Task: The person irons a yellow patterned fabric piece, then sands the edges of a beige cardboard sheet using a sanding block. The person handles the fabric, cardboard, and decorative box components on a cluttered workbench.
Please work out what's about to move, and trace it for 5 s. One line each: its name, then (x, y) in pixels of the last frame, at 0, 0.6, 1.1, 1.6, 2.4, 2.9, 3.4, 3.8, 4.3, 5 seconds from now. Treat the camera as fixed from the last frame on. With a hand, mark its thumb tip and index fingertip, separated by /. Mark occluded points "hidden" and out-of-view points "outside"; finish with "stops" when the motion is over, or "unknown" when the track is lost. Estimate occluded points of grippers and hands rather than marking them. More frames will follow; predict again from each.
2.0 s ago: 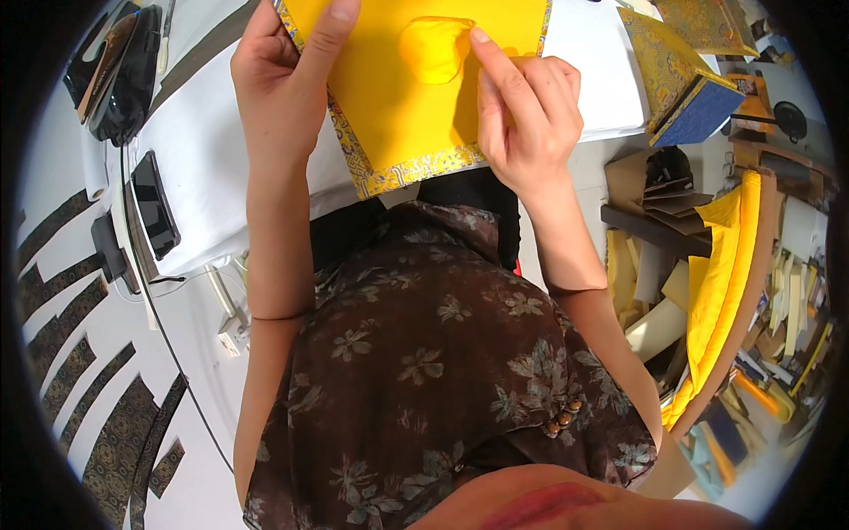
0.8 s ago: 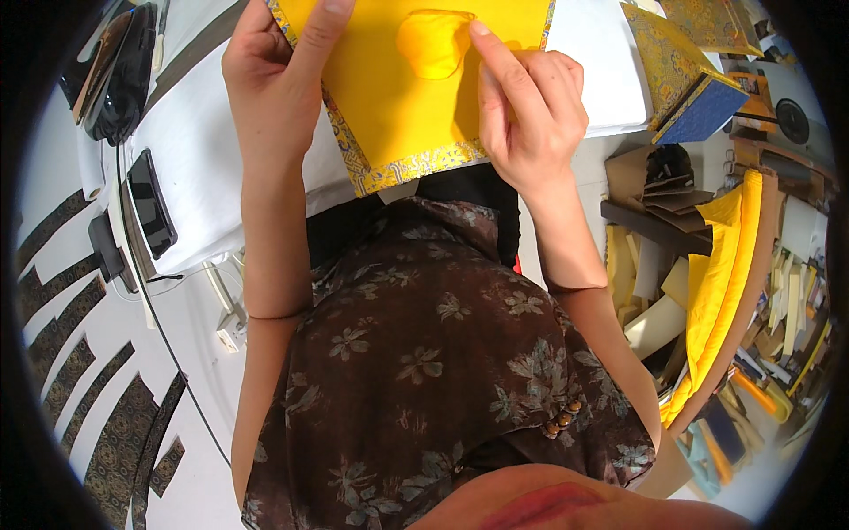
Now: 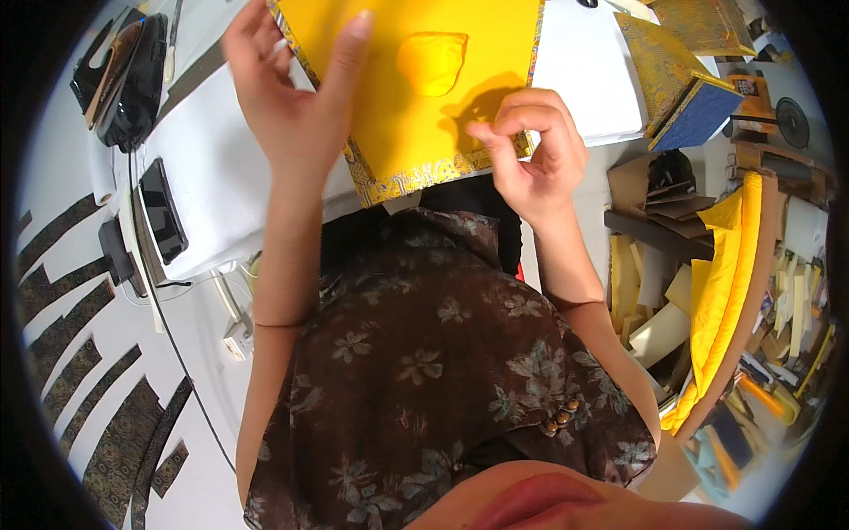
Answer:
stack of yellow fabric-covered panels: (424, 79) (424, 79) (403, 74) (363, 93) (186, 168) (172, 191) (173, 191) (175, 196) stops
black and copper iron: (113, 69) (113, 69) (113, 69) (113, 69) (113, 69) (118, 42) hidden (273, 93) (265, 94) (274, 101)
left hand: (355, 30)/outside (432, 89)/(439, 37) (338, 8)/outside (262, 84)/(265, 71) (127, 224)/(133, 209) (127, 248)/(137, 221) (120, 244)/(134, 218) stops
right hand: (473, 121)/(498, 124) (553, 114)/(556, 118) (443, 5)/outside (553, 0)/(539, 16) unknown

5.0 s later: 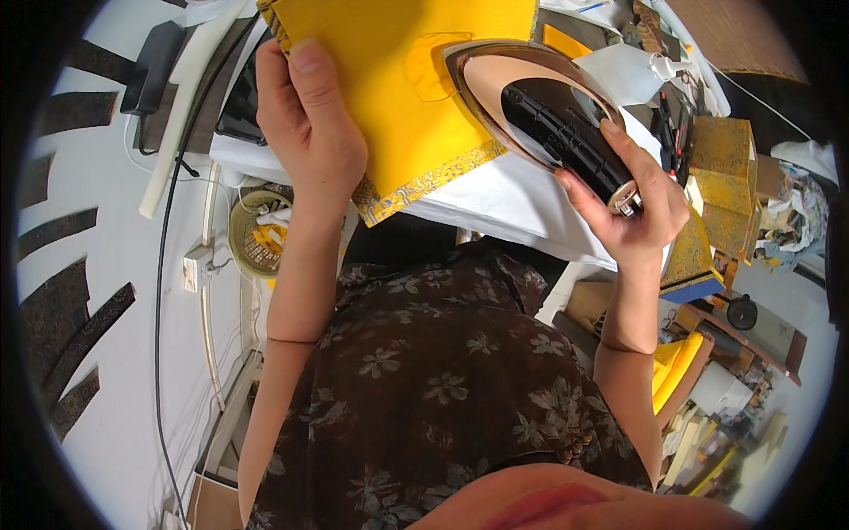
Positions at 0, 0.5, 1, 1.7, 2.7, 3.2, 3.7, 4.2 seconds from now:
stack of yellow fabric-covered panels: (405, 90) (403, 89) (404, 89) (403, 89) (447, 68) (425, 74) (431, 69) (461, 65)
black and copper iron: (547, 117) (538, 109) (537, 113) (533, 108) hidden outside hidden hidden
left hand: (305, 50)/(325, 46) (303, 49)/(325, 50) (301, 49)/(323, 52) (302, 49)/(322, 53) (434, 53)/outside (412, 78)/(301, 32) (405, 47)/(313, 14) outside

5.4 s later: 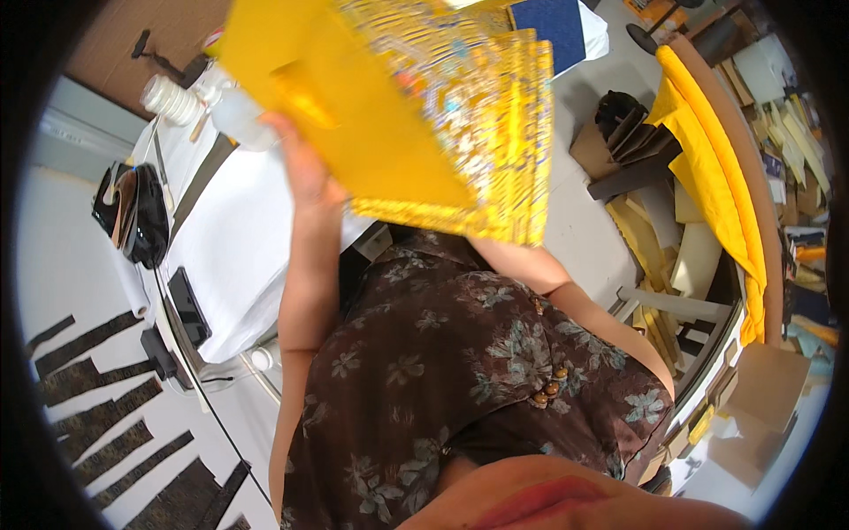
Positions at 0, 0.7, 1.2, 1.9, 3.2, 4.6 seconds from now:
stack of yellow fabric-covered panels: (398, 113) (449, 106) (444, 84) (462, 81) (468, 95) (468, 95)
translucent spray bottle: (241, 119) (241, 119) (241, 119) (241, 119) (241, 119) (158, 151)
left hand: (263, 117)/(301, 78) (356, 77)/(358, 70) (415, 63)/(416, 59) (439, 71)/(414, 65) (256, 118)/(209, 114) (170, 160)/(144, 186)
right hand: (453, 114)/(416, 102) (462, 132)/(496, 52) (449, 87)/(471, 32) (583, 15)/(607, 17) outside outside

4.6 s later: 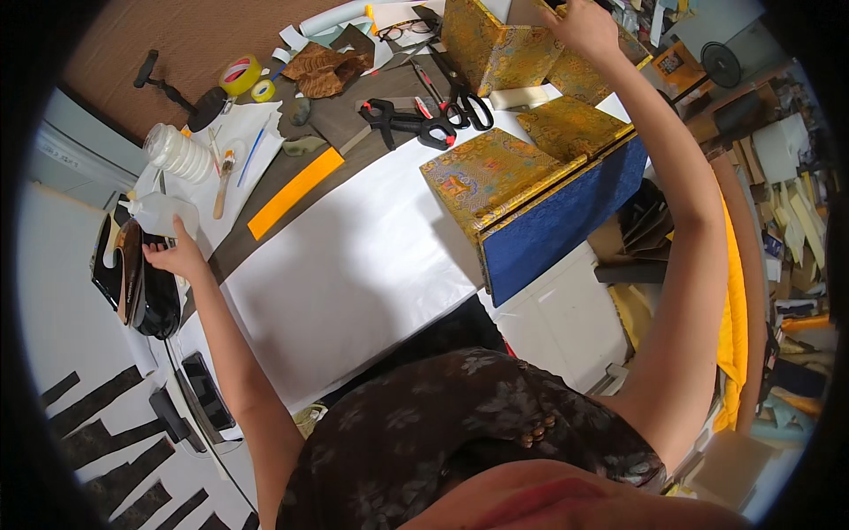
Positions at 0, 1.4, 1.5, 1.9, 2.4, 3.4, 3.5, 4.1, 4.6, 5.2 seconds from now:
large open brocade box frame: (501, 42) (277, 218) (284, 280) (270, 315) (267, 338) (272, 315) (272, 314) (318, 337) (266, 273) (266, 273)
beige and white cardboard sheet: hidden hidden (285, 374) (285, 374) (285, 374) (270, 375) (269, 376) (216, 339) (157, 353) (188, 458)
dark sanding block: (341, 126) (341, 126) (341, 126) (341, 126) (341, 126) (341, 126) (341, 126) (341, 126) (341, 126) (313, 105)
left hand: (176, 218)/(147, 243) (167, 308)/(189, 267) (208, 347)/(204, 316) (223, 380)/(213, 355) (268, 423)/(239, 389) (267, 423)/(210, 377) (267, 421)/(213, 376) (261, 410)/(197, 357) (198, 406)/(184, 359) (206, 469)/(189, 458)
right hand: (533, 24)/outside (386, 278)/(363, 271) (373, 315)/(365, 316) (319, 319)/(307, 321) (295, 375)/(281, 360) (294, 372)/(297, 364) (294, 377)/(298, 368) (176, 293)/(179, 267) (262, 392)/(247, 389) (332, 112)/(345, 78)

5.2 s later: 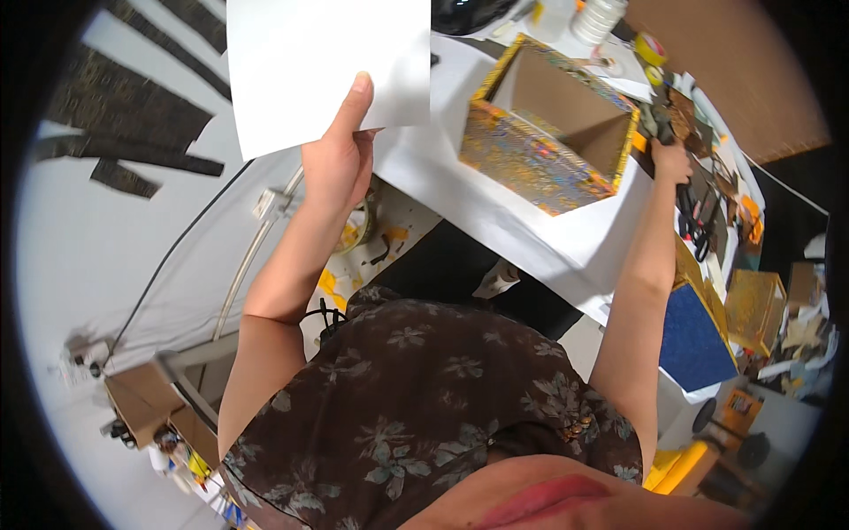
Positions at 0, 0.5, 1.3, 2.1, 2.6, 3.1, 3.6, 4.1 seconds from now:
beige and white cardboard sheet: (329, 64) (300, 87) (243, 209) (230, 224) (238, 225) (244, 244) (270, 244) (279, 244)
dark sanding block: (659, 123) (334, 209) (262, 321) (252, 225) (263, 224) (231, 292) (223, 278) (254, 283)
left hand: (362, 84)/(349, 62) (308, 145)/(315, 120) (255, 251)/(247, 222) (248, 271)/(227, 237) (244, 275)/(226, 241) (249, 288)/(234, 260) (268, 299)/(253, 267) (263, 300)/(251, 265)
right hand: (655, 139)/(679, 141) (377, 252)/(363, 154) (312, 294)/(279, 269) (299, 209)/(282, 171) (314, 182)/(307, 128) (294, 242)/(253, 208) (285, 232)/(245, 196) (316, 226)/(280, 122)

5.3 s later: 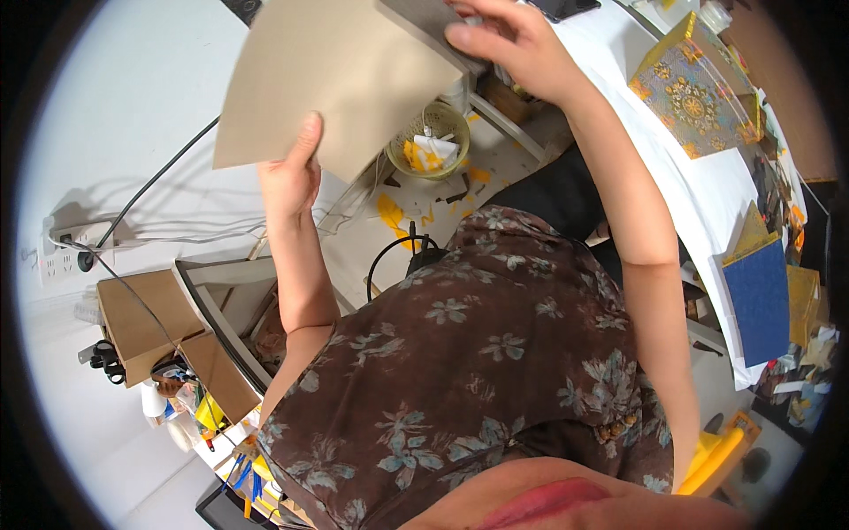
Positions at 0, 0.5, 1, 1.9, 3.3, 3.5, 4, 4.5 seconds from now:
beige and white cardboard sheet: (338, 77) (300, 86) (341, 76) (328, 58) (323, 40) (296, 48) outside (317, 56)
dark sanding block: (435, 26) (478, 68) (443, 74) (475, 28) (457, 21) (492, 57) (431, 71) (470, 63)
left hand: (311, 120)/(292, 92) (292, 123)/(270, 98) (305, 114)/(299, 80) (378, 69)/(355, 48) (372, 64)/(353, 45) (349, 56)/(334, 41) (318, 102)/(382, 48) (347, 63)/(330, 46)
right hand: (460, 42)/outside (490, 92)/(467, 41) (486, 104)/(422, 15) (480, 68)/outside (456, 50)/outside (486, 106)/(498, 35) (457, 89)/(439, 43) (475, 120)/(474, 46)

